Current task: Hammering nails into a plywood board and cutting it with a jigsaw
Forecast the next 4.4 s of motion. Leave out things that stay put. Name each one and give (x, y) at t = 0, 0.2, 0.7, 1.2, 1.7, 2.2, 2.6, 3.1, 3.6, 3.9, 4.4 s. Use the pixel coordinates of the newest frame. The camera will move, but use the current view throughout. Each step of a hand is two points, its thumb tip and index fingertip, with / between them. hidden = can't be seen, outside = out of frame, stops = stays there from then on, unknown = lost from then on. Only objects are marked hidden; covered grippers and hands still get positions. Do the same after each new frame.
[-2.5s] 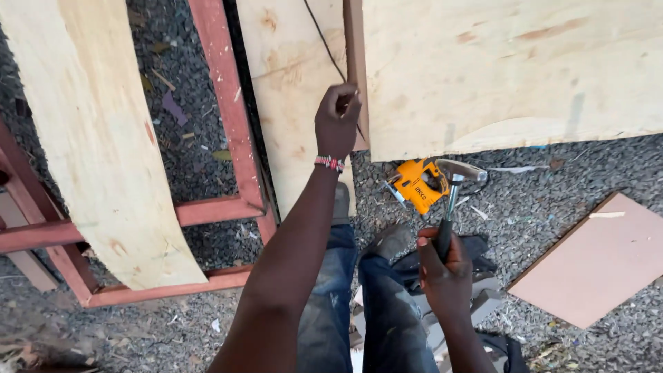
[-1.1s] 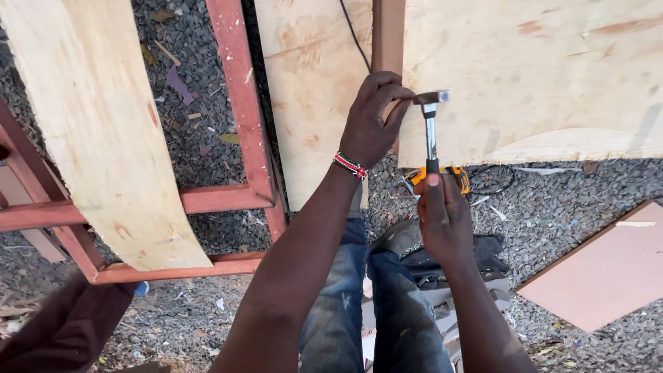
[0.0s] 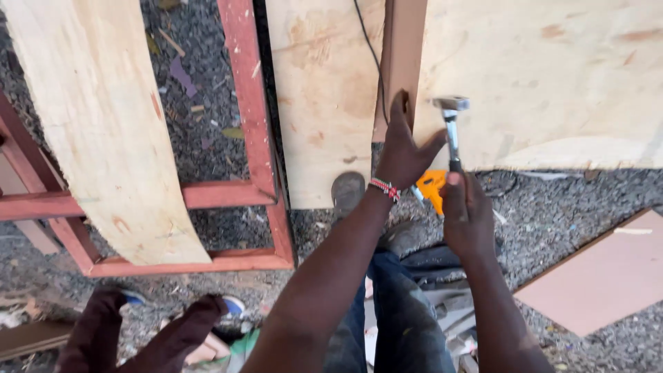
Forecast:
steel hammer with black handle: (454, 148) (553, 177) (450, 141) (488, 170) (482, 199) (475, 168) (453, 155) (444, 153) (548, 133) (625, 55) (604, 51)
left hand: (451, 131)/(403, 92) (450, 131)/(409, 93) (450, 130)/(410, 92) (453, 131)/(410, 92) (437, 102)/(405, 84) (430, 143)/(410, 98) (425, 152)/(408, 135) (424, 151)/(406, 162) (454, 109)/(406, 77) (497, 76)/(404, 66) (472, 88)/(384, 70)
right hand: (461, 186)/(450, 201) (516, 216)/(477, 214) (469, 177)/(457, 190) (469, 171)/(457, 183) (483, 224)/(464, 236) (483, 204)/(448, 210) (453, 175)/(446, 193) (451, 175)/(436, 194) (525, 171)/(535, 171) (541, 93)/(583, 105) (509, 92)/(562, 96)

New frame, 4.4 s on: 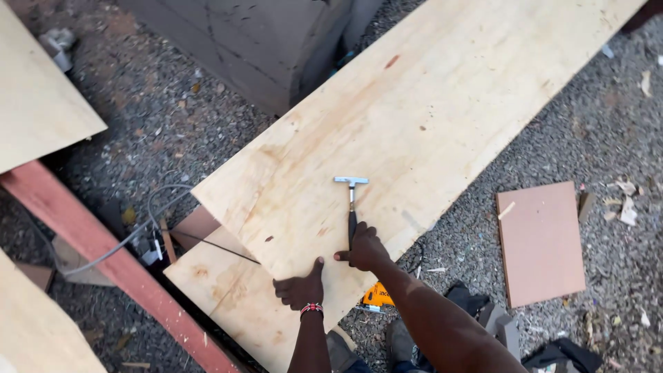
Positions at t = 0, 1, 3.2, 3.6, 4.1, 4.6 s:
steel hammer with black handle: (352, 210) (350, 224) stops
orange corded jigsaw: (379, 295) (379, 295) outside outside outside outside
left hand: (321, 257)/(273, 283) (309, 258)/(258, 282) outside outside outside outside
right hand: (332, 256)/(359, 233) (416, 292)/(414, 289) outside outside outside outside

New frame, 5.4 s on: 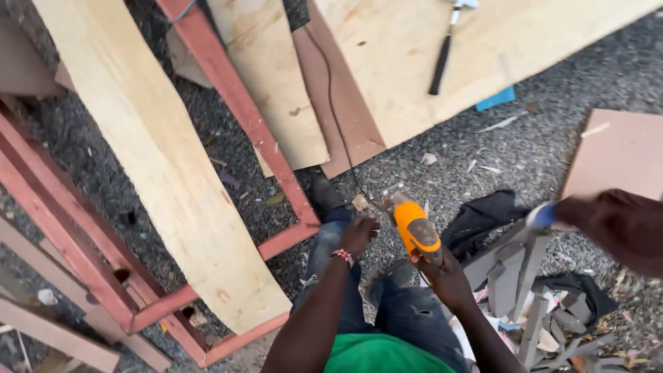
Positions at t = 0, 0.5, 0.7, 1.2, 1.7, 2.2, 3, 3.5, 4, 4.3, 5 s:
orange corded jigsaw: (416, 230) (407, 183) (410, 180) (408, 179) (408, 177) (408, 176) (410, 174) (410, 170) (402, 161) (393, 156) (382, 139)
left hand: (376, 215)/(379, 223) (409, 162)/(396, 171) (410, 167)/(395, 171) (400, 166)/(384, 172) (399, 165)/(385, 171) (395, 165)/(383, 174) (387, 156)/(384, 175) (383, 149)/(388, 176) (375, 141)/(390, 170) (362, 133)/(383, 163) (347, 117)/(371, 144)
right hand: (414, 258)/(417, 257) (410, 212)/(412, 202) (413, 208)/(414, 194) (409, 205)/(409, 187) (412, 206)/(410, 190) (417, 205)/(413, 189) (431, 201)/(423, 190) (429, 193)/(422, 186) (412, 180)/(408, 175) (403, 172)/(401, 167) (395, 153)/(395, 149)

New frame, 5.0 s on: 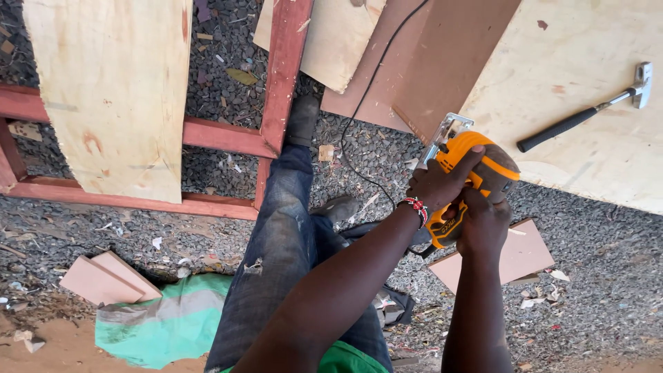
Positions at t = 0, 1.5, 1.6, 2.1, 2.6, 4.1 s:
orange corded jigsaw: (468, 176) (536, 75) (547, 64) (573, 16) outside outside
left hand: (489, 139)/(438, 158) (522, 54)/(464, 82) (495, 81)/(449, 98) (439, 120)/(417, 128) (442, 115)/(431, 124) (433, 105)/(415, 117)
right hand: (462, 199)/(463, 193) (532, 83)/(537, 91) (541, 73)/(546, 85) (582, 18)/(585, 24) outside outside

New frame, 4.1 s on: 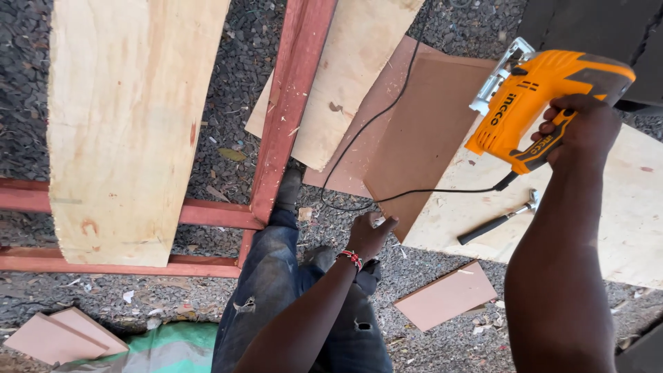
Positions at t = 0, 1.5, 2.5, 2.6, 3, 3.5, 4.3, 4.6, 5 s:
orange corded jigsaw: (544, 104) (431, 365) (474, 357) (460, 354) (397, 301) (365, 261) (373, 256) stops
left hand: (396, 219)/(382, 214) (442, 242)/(412, 211) (360, 322)/(350, 311) (318, 298)/(305, 284) (306, 224)/(304, 197) (430, 220)/(484, 175) (423, 205)/(482, 161) stops
right hand: (558, 101)/(557, 106) outside (490, 360)/(481, 362) (475, 352)/(466, 355) (399, 301)/(389, 297) (355, 262)/(353, 261) (371, 257)/(367, 257) (367, 262)/(368, 261) (364, 258)/(364, 256)

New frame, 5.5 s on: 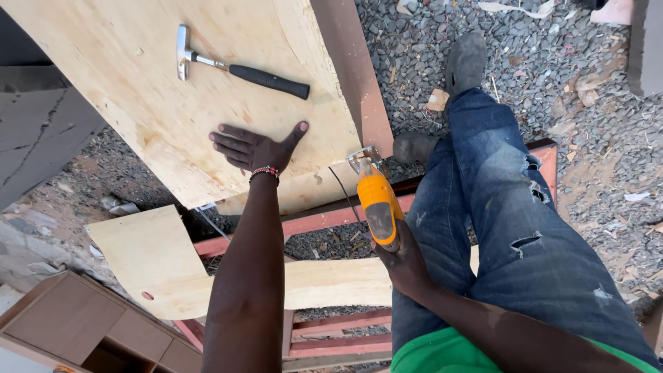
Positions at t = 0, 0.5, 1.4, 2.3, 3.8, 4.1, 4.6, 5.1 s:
orange corded jigsaw: (378, 203) (379, 200) (375, 195) (364, 182) (343, 106) (339, 99) (376, 153) (379, 179)
right hand: (372, 239)/(376, 227) (377, 237)/(378, 224) (370, 233)/(373, 220) (352, 224)/(363, 210) (340, 153)/(350, 137) (336, 147)/(348, 130) (366, 186)/(371, 158) (375, 219)/(378, 197)

